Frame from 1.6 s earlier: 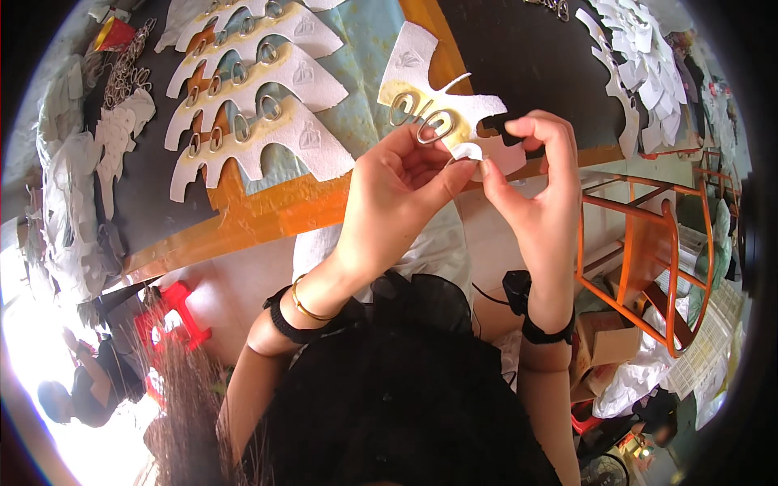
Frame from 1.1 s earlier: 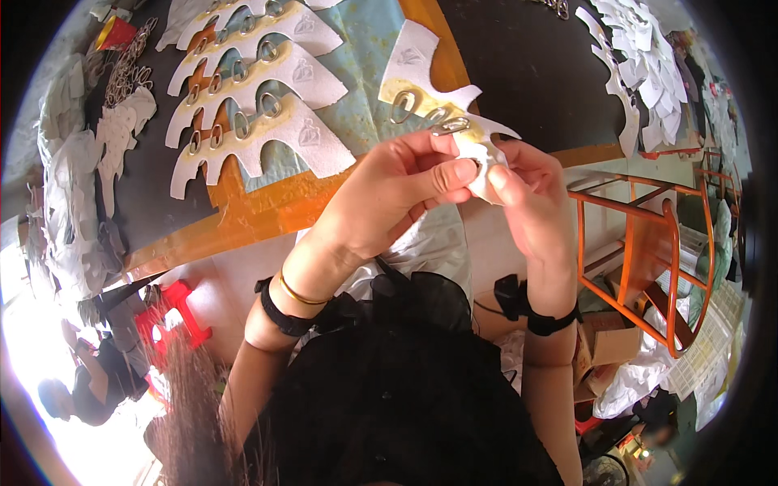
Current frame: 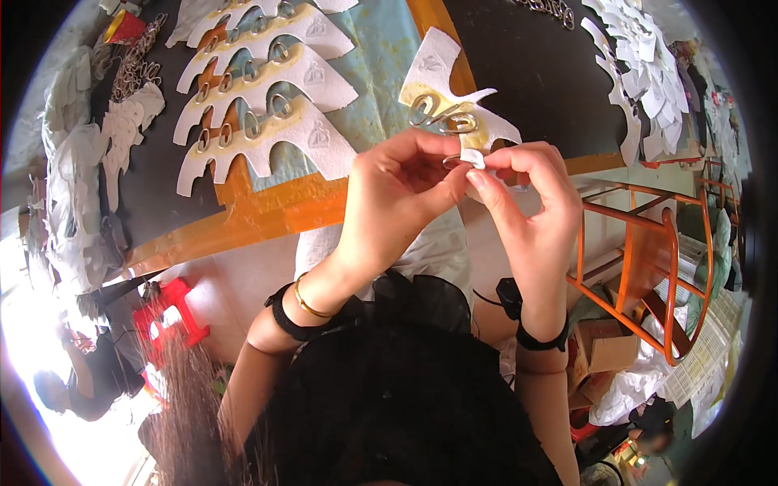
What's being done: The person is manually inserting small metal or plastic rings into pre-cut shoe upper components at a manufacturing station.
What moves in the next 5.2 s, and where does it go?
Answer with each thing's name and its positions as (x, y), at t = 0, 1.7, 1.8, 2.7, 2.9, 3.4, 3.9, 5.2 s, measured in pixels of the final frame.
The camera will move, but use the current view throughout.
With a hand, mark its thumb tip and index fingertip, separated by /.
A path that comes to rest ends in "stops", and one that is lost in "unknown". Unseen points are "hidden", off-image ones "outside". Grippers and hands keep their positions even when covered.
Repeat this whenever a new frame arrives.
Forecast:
white shoe upper piece with metal rings: (462, 119) (464, 123) (463, 123) (469, 131) (478, 134) (471, 131) stops
left hand: (465, 174)/(457, 147) (465, 171)/(455, 152) (465, 171)/(454, 152) (458, 162)/(468, 148) (465, 168)/(477, 151) (459, 168)/(447, 146) (455, 170)/(448, 150) (456, 184)/(450, 165)
right hand: (477, 173)/(497, 167) (478, 172)/(491, 167) (478, 171)/(491, 166) (486, 165)/(483, 169) (489, 167)/(484, 184) (491, 164)/(502, 158) (479, 168)/(493, 165) (471, 170)/(485, 171)

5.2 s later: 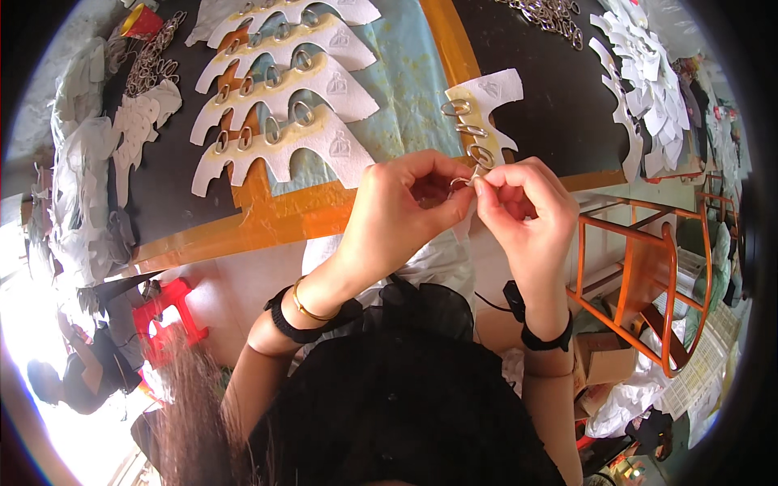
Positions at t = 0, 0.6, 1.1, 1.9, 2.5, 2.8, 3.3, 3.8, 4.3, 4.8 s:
white shoe upper piece with metal rings: (485, 148) (476, 131) (484, 116) (488, 110) (472, 155) (464, 157) (466, 162) (458, 159) (463, 168) (473, 189)
left hand: (469, 196)/(463, 178) (450, 198)/(443, 182) (443, 189)/(424, 176) (444, 173)/(426, 161) (477, 155)/(469, 154) (463, 183)/(449, 172) (454, 192)/(437, 179) (446, 196)/(426, 187) (442, 196)/(419, 185) (448, 229)/(433, 215)
right hand: (483, 184)/(497, 185) (472, 184)/(451, 153) (460, 181)/(458, 171) (465, 164)/(463, 155) (496, 155)/(498, 147) (476, 167)/(475, 157) (470, 177)/(469, 172) (457, 182)/(460, 176) (502, 210)/(497, 206) (469, 219)/(464, 210)

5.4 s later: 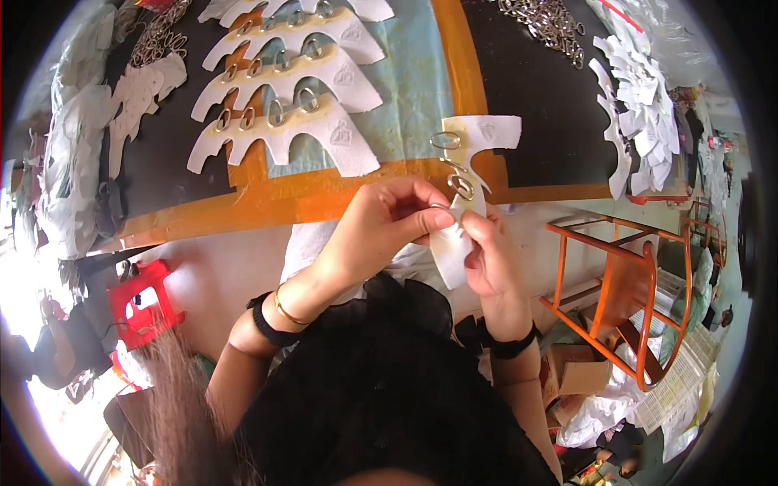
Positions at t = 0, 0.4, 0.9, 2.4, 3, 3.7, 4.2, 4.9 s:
white shoe upper piece with metal rings: (467, 188) (472, 181) (474, 174) (474, 174) (470, 204) (462, 196) (452, 186) (457, 183)
left hand: (451, 221)/(446, 215) (450, 214)/(443, 204) (455, 193)/(448, 188) (459, 216)/(448, 212) (449, 226)/(469, 218) (442, 233)/(451, 233) (441, 222)/(445, 226) (435, 232)/(435, 212)
right hand: (461, 214)/(446, 205) (467, 211)/(458, 206) (483, 208)/(468, 197) (489, 213)/(477, 211) (486, 225)/(488, 249) (480, 223)/(482, 237) (491, 218)/(490, 215) (450, 217)/(457, 210)

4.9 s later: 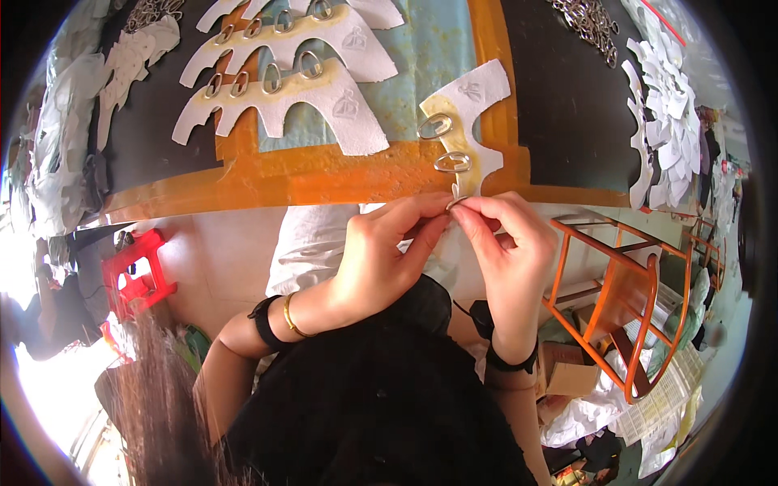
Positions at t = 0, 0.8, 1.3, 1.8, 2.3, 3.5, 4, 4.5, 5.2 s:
white shoe upper piece with metal rings: (472, 173) (468, 178) (464, 182) (460, 185) (457, 190) (459, 187) (455, 179) (453, 159) (440, 154)
left hand: (442, 225)/(443, 203) (436, 211)/(442, 205) (442, 212)/(449, 210) (438, 217)/(443, 213) (441, 227)/(437, 216) (438, 226)/(442, 208) (428, 224)/(431, 211) (421, 208)/(408, 196) (423, 192)/(414, 191)
right hand: (461, 210)/(470, 204) (463, 224)/(479, 221) (470, 220)/(484, 218) (461, 218)/(469, 207) (463, 217)/(471, 211) (460, 217)/(470, 213) (465, 211)/(446, 177) (455, 193)/(451, 179) (448, 186)/(455, 177)

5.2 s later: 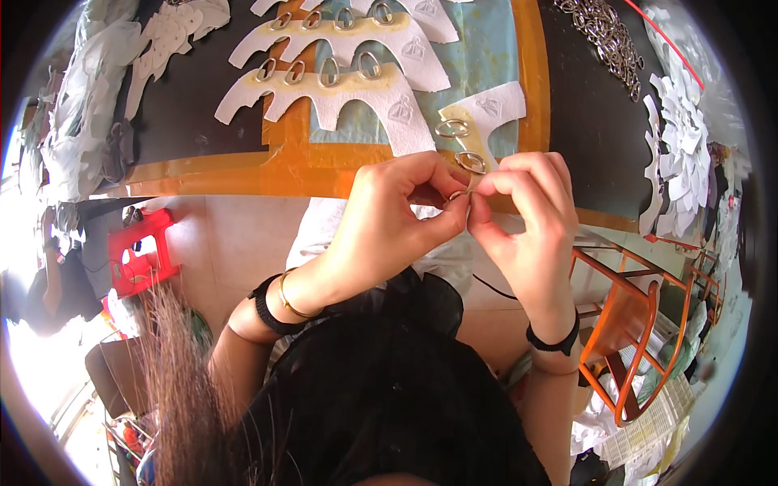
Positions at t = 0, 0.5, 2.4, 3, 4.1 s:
white shoe upper piece with metal rings: (481, 168) (484, 177) (497, 204) (533, 160) (500, 127)
left hand: (463, 201)/(454, 199) (457, 210)/(452, 202) (489, 218)/(483, 205) (521, 173)/(515, 169) (498, 160)/(481, 162)
right hand: (484, 197)/(495, 190) (482, 202)/(486, 184) (511, 218)/(515, 208) (554, 200)/(573, 193) (521, 169)/(538, 165)

